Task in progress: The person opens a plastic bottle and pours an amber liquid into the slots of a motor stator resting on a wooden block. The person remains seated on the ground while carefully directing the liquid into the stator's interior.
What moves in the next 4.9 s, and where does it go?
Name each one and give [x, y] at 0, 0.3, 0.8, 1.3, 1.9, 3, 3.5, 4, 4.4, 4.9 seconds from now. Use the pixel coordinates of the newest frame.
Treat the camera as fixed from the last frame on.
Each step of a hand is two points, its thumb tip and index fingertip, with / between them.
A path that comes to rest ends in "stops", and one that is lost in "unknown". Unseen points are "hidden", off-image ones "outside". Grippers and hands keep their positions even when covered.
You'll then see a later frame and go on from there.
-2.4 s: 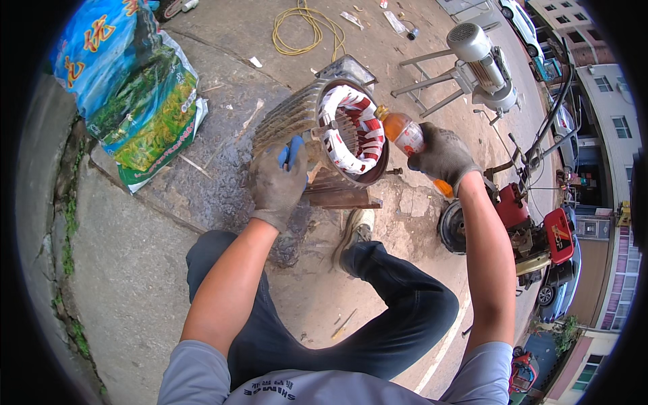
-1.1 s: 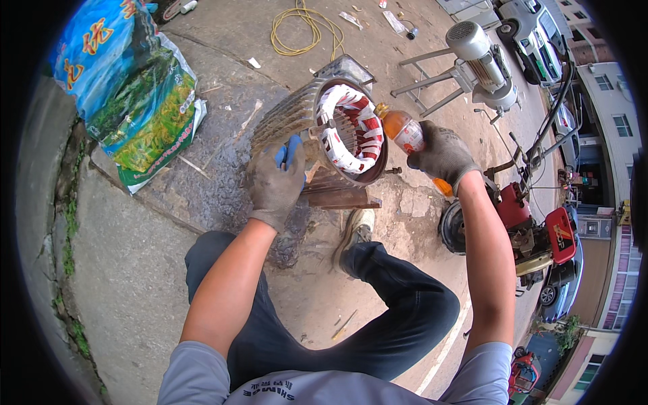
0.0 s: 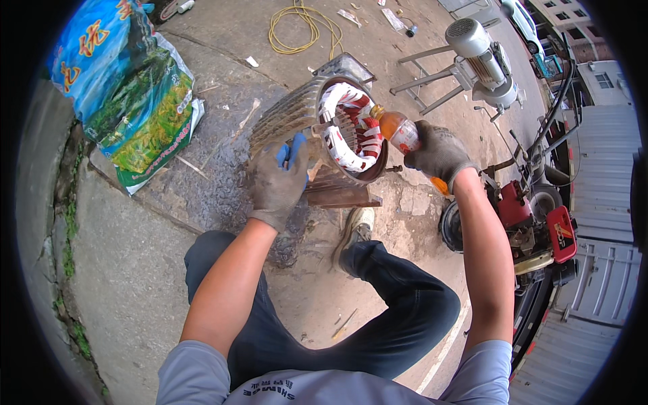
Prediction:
plastic bottle of amber liquid: [411, 144] [411, 143] [411, 141] [417, 142] [420, 132] [422, 125] [420, 122] [418, 124] [419, 130] [419, 129]
left hand: [298, 145]/[289, 146] [300, 145]/[291, 146] [301, 145]/[291, 148] [298, 140]/[292, 154] [289, 138]/[281, 155] [290, 134]/[285, 149] [293, 139]/[288, 144] stops
right hand: [410, 160]/[416, 135] [410, 158]/[416, 136] [411, 155]/[416, 134] [416, 157]/[422, 136] [418, 147]/[420, 123] [426, 138]/[423, 112] [427, 135]/[424, 115] [426, 134]/[422, 115] [429, 141]/[425, 123] [430, 138]/[426, 120]

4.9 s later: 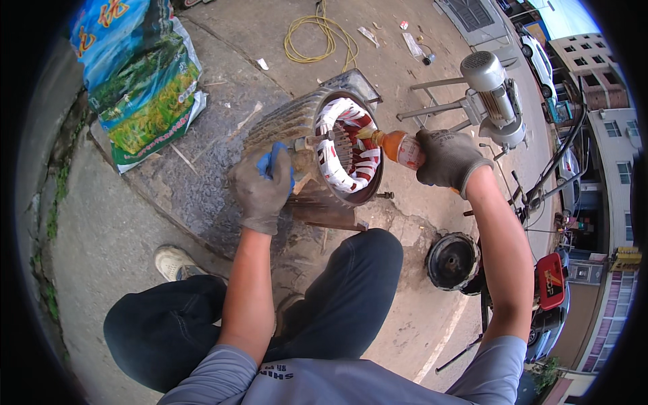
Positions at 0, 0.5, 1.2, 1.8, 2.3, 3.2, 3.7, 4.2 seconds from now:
plastic bottle of amber liquid: [418, 157] [429, 165] [422, 160] [421, 170] [410, 165] [409, 165] [411, 170] [412, 171]
left hand: [280, 148]/[274, 163] [284, 145]/[276, 166] [282, 146]/[274, 169] [275, 148]/[273, 161] [271, 146]/[270, 160] stops
right hand: [428, 168]/[427, 148] [438, 177]/[436, 158] [431, 172]/[429, 149] [428, 180]/[426, 158] [417, 175]/[416, 155] [417, 176]/[416, 156] stops

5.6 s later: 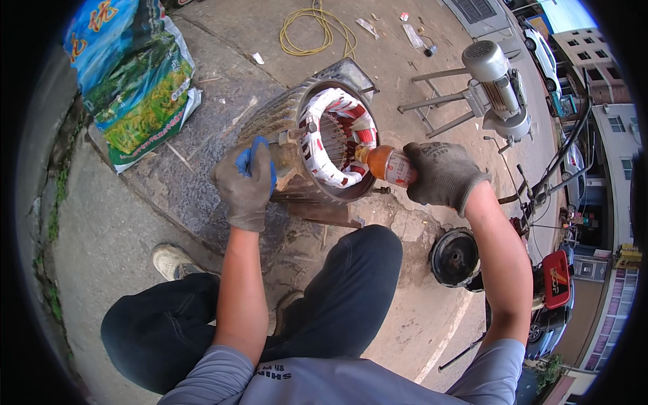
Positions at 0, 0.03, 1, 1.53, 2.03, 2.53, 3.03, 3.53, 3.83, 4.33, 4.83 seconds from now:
plastic bottle of amber liquid: [409, 172] [409, 172] [411, 165] [412, 157] [424, 171] [426, 168] [426, 163] [421, 161] [423, 166] [428, 163] [435, 179]
right hand: [418, 184]/[415, 161] [418, 183]/[415, 162] [420, 175]/[415, 149] [420, 168]/[419, 148] [431, 183]/[431, 158] [436, 179]/[435, 155] [431, 176]/[433, 151] [421, 178]/[428, 152] [423, 182]/[428, 156] [427, 179]/[432, 158] [441, 194]/[441, 176]

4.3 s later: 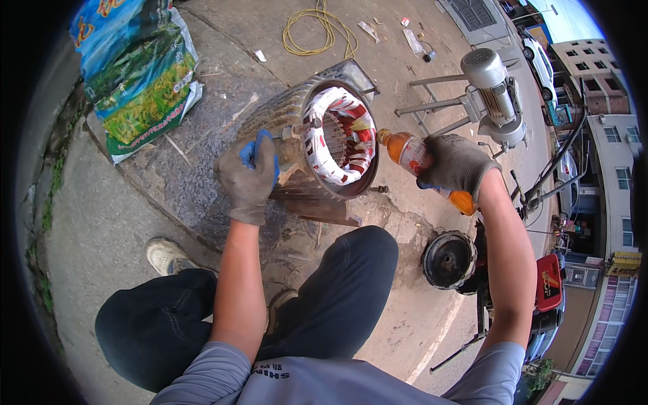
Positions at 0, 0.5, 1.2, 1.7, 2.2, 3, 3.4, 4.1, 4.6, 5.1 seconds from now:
plastic bottle of amber liquid: [425, 164] [432, 180] [433, 187] [429, 186] [426, 183] [417, 183] [416, 190] [414, 193] [412, 214] [394, 237]
left hand: [263, 137]/[260, 155] [264, 135]/[263, 155] [267, 135]/[265, 154] [269, 135]/[267, 150] [266, 140]/[264, 149] [251, 141]/[254, 162] [247, 147]/[249, 169] [240, 156]/[242, 168] [240, 167]/[240, 178] [278, 173]/[269, 174]
right hand: [424, 180]/[429, 160] [437, 195]/[437, 177] [441, 208]/[441, 185] [440, 203]/[439, 184] [436, 201]/[435, 174] [428, 196]/[428, 183] [425, 208]/[423, 183] [422, 207]/[419, 179] [412, 232]/[412, 201] [377, 243]/[391, 229]

